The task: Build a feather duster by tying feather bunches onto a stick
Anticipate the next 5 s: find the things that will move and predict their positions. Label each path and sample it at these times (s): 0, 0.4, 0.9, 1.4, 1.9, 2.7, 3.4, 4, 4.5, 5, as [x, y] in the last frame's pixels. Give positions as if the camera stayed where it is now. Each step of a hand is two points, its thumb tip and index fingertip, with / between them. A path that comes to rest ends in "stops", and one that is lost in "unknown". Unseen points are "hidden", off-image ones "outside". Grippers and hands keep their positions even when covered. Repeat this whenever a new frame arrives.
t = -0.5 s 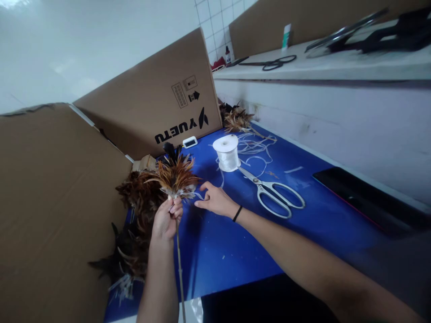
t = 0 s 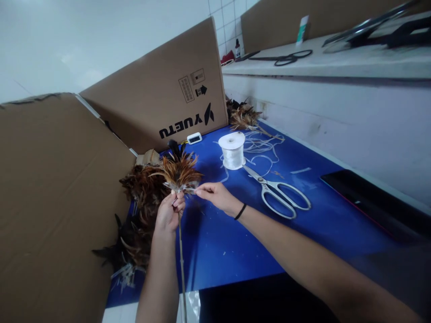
feather duster on a stick: [179, 181] [183, 182] [189, 183] [192, 181] [195, 179] [199, 178] stops
white binding string: [191, 190] [193, 191] [194, 190] [193, 188] [197, 187] [201, 187] stops
left hand: [177, 191]/[177, 195] [182, 189]/[182, 197] [189, 190]/[190, 199] unknown
right hand: [196, 193]/[195, 193] [198, 196]/[196, 199] [197, 191]/[197, 197] [196, 188]/[200, 198] [199, 187]/[201, 197] [203, 185]/[208, 196] [200, 183]/[209, 197] [205, 181]/[212, 194] [202, 183]/[210, 195] [202, 186]/[211, 194]

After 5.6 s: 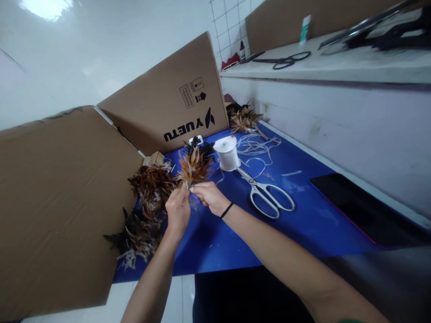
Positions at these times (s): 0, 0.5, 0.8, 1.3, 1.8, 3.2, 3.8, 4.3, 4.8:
feather duster on a stick: [190, 179] [179, 185] [173, 201] [189, 244] [172, 185] [168, 186] [181, 184] stops
white binding string: [190, 188] [183, 194] [174, 199] [176, 222] [170, 190] [167, 195] [178, 192] [182, 192] [183, 191]
left hand: [187, 191]/[189, 184] [175, 199]/[177, 191] [164, 218]/[174, 207] [168, 246]/[183, 245] [164, 193]/[167, 198] [166, 195]/[169, 197] [175, 197]/[180, 192] [180, 195]/[183, 191] [181, 190]/[185, 198]
right hand: [191, 190]/[197, 194] [192, 193]/[192, 198] [181, 194]/[183, 197] [174, 205]/[172, 205] [183, 202]/[181, 202] [172, 222]/[168, 211] [177, 196]/[180, 202] [181, 190]/[190, 198] [183, 190]/[189, 197]

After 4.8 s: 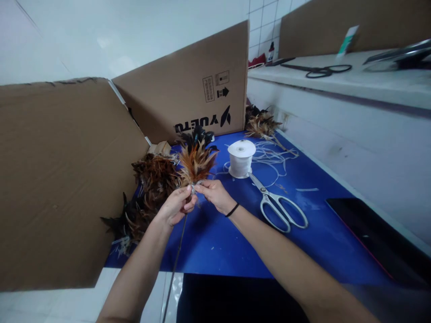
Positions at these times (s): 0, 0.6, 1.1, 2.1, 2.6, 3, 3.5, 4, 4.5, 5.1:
feather duster on a stick: [193, 179] [199, 176] [197, 177] [204, 177] [202, 179] [201, 180] [202, 180] [203, 183] [209, 180] [209, 182]
white binding string: [194, 187] [198, 184] [199, 185] [204, 185] [208, 185] [214, 190] [212, 191] [214, 193] [216, 196] [217, 198]
brown feather bunch: hidden hidden hidden hidden [152, 199] [151, 201] [151, 200] [201, 168] [215, 171] [213, 175]
left hand: [193, 186]/[195, 195] [198, 183]/[197, 196] [200, 184]/[201, 196] [205, 183]/[204, 194] [206, 181]/[206, 191] [204, 182]/[206, 192] [205, 181]/[206, 192] [207, 185]/[207, 188] [210, 187]/[210, 193] [211, 189]/[213, 192]
right hand: [194, 186]/[199, 194] [196, 186]/[202, 190] [199, 184]/[202, 191] [207, 187]/[206, 192] [207, 184]/[205, 182] [163, 210]/[162, 210] [158, 215]/[159, 209] [194, 186]/[192, 187] [209, 182]/[209, 179] [211, 188]/[209, 183]

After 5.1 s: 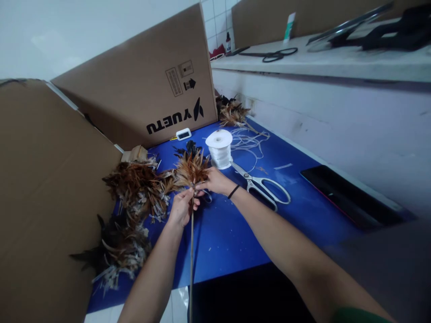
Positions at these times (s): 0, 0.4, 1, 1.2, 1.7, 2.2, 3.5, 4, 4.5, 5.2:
brown feather bunch: hidden hidden hidden hidden [161, 183] hidden [183, 173] stops
left hand: [196, 189]/[199, 190] [194, 189]/[195, 193] [187, 187]/[187, 190] [188, 188]/[188, 191] [189, 187]/[189, 195] [188, 190]/[186, 189] [193, 189]/[195, 197] stops
right hand: [197, 187]/[194, 182] [193, 186]/[190, 178] [189, 183]/[190, 176] [189, 184]/[190, 178] [195, 176]/[200, 177] unknown

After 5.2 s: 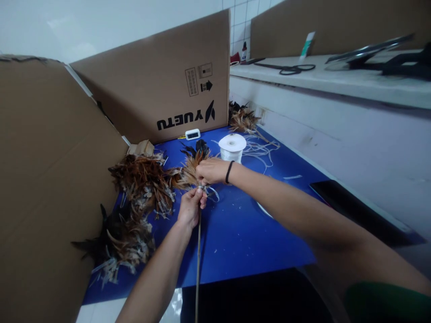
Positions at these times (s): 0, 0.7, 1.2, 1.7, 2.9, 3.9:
feather duster on a stick: [200, 184] [196, 181] [192, 175] [202, 174] [200, 173] [198, 178]
white binding string: [213, 193] [207, 192] [205, 190] hidden hidden [206, 192]
small brown feather tuft: hidden hidden hidden [171, 176] [159, 180] [213, 170]
left hand: [205, 187]/[207, 196] [200, 185]/[201, 193] [194, 185]/[191, 188] [206, 190]/[203, 193] [207, 195]/[203, 197] [196, 189]/[195, 190]
right hand: [205, 183]/[202, 183] [198, 162]/[196, 158] [220, 193]/[218, 196] [193, 202]/[188, 210] [168, 189]/[168, 187] [209, 184]/[209, 185]

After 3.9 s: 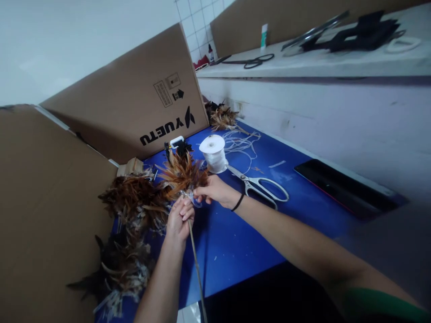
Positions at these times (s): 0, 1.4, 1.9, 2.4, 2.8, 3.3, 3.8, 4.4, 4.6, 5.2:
feather duster on a stick: [185, 188] [181, 189] [182, 189] [185, 189] [187, 189] [189, 189] [189, 190] [190, 186] [187, 184] [189, 178]
white binding string: [195, 200] [193, 196] [192, 192] [193, 194] [191, 194] [192, 195] [191, 197] [192, 194] [189, 192] [188, 187]
small brown feather tuft: [194, 179] [205, 203] [212, 237] stops
left hand: [185, 199]/[182, 201] [185, 199]/[181, 200] [185, 199]/[180, 201] [189, 200]/[184, 202] [192, 199]/[189, 202] [193, 198]/[194, 202] [194, 199]/[195, 202] [195, 197]/[195, 205] [192, 197]/[195, 200] [197, 197]/[194, 185]
right hand: [195, 193]/[195, 193] [212, 208]/[213, 204] [200, 198]/[195, 195] [197, 194]/[195, 199] [194, 193]/[197, 199] [193, 194]/[195, 199] [194, 196]/[197, 200] [197, 193]/[198, 202] [194, 192]/[193, 201] [190, 185]/[200, 197]

